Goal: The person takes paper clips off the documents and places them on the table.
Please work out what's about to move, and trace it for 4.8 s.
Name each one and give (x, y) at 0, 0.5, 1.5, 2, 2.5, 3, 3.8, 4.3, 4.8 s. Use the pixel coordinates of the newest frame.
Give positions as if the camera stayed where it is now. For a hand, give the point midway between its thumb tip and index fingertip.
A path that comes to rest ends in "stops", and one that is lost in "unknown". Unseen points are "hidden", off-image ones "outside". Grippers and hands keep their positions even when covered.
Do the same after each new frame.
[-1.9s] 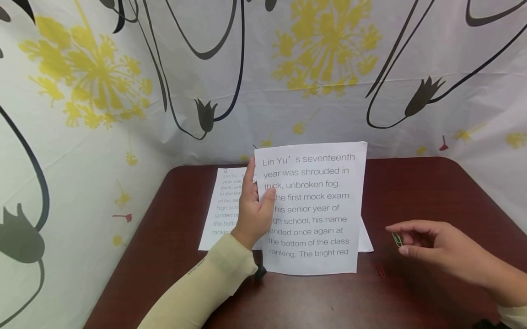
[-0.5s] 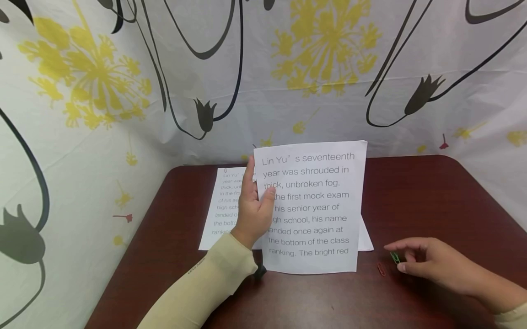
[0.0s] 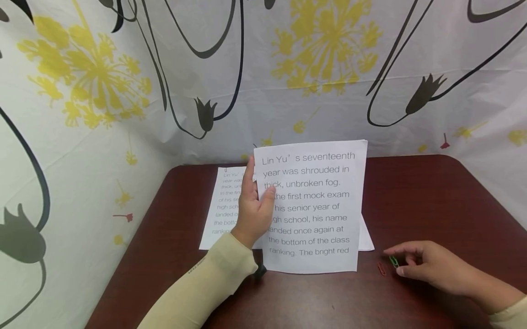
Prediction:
green paper clip: (394, 262) (393, 265) (386, 270) stops
English text document: (310, 207) (311, 207) (311, 207) (311, 208) (311, 208) (311, 203) (317, 203) (335, 191) (350, 183)
left hand: (269, 172) (268, 173) (269, 172) (269, 172) (268, 174) (265, 167) (273, 165) (290, 183) (306, 197)
right hand: (394, 262) (394, 267) (390, 238) (372, 216) (363, 219) (362, 220) (369, 223) (382, 212) (397, 202)

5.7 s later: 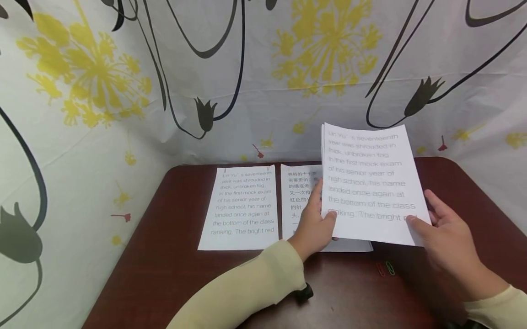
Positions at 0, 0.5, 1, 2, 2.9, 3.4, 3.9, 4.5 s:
English text document: (371, 185) (383, 193) (395, 198) (412, 203) stops
left hand: (333, 192) (351, 197) (365, 201) (380, 207) (346, 186) (308, 174) (279, 169) (281, 184)
right hand: (420, 202) (435, 203) (448, 205) (470, 209) (451, 203) (401, 194) (371, 178) (367, 179)

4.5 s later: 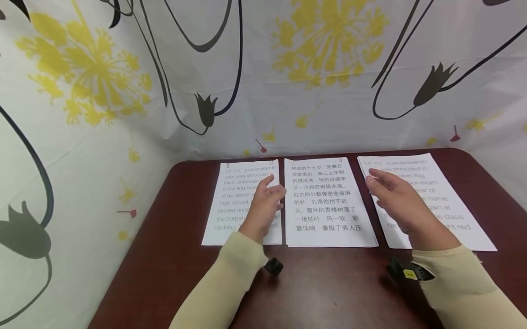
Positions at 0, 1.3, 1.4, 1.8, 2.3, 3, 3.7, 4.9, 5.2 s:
pink paper clip: (340, 160) (340, 160) (340, 160) (336, 161) (336, 161) (334, 164) (368, 140) (373, 140) (368, 143)
yellow paper clip: hidden hidden hidden hidden hidden hidden (305, 133) (288, 144) (283, 147)
left hand: (284, 180) (289, 190) (289, 190) (287, 190) (288, 191) (289, 192) (292, 183) (283, 171) (276, 168)
right hand: (372, 174) (361, 190) (362, 190) (361, 190) (360, 192) (359, 191) (375, 172) (383, 169) (378, 171)

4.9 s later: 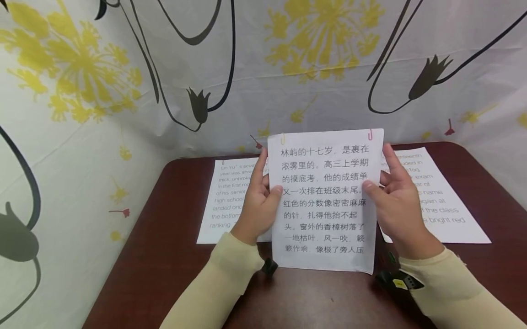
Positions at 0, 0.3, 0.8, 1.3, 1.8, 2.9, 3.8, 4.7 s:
Chinese text document: (324, 199) (320, 203) (317, 207) (316, 209) stops
pink paper clip: (370, 134) (364, 137) (357, 140) (359, 143) (363, 146) (362, 145) (364, 137) (374, 129)
yellow paper clip: (282, 139) (278, 143) (270, 150) stops
left hand: (278, 167) (271, 164) stops
right hand: (380, 163) (375, 166) (368, 167) (372, 161) (373, 141) (362, 140) (364, 133) (373, 127)

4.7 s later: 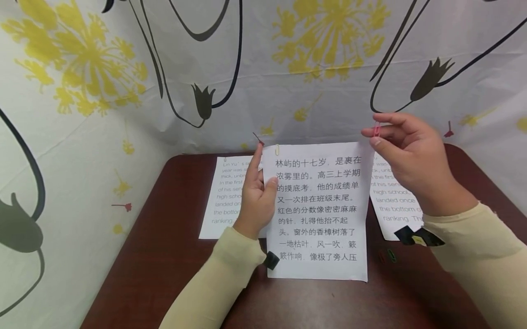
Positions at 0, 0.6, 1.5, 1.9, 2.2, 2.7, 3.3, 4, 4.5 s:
pink paper clip: (376, 132) (398, 137) (419, 178) (421, 191) (424, 200) (428, 210) (426, 222) (412, 237) (406, 246)
right hand: (376, 129) (396, 137) (419, 180) (421, 192) (423, 201) (428, 212) (426, 222) (414, 237) (407, 247)

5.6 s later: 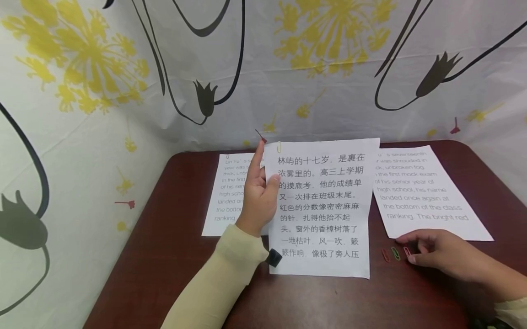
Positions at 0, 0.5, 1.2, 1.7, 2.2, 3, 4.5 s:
right hand: (408, 251) (406, 213) (365, 157) (319, 145) (292, 146) (285, 149) (284, 145)

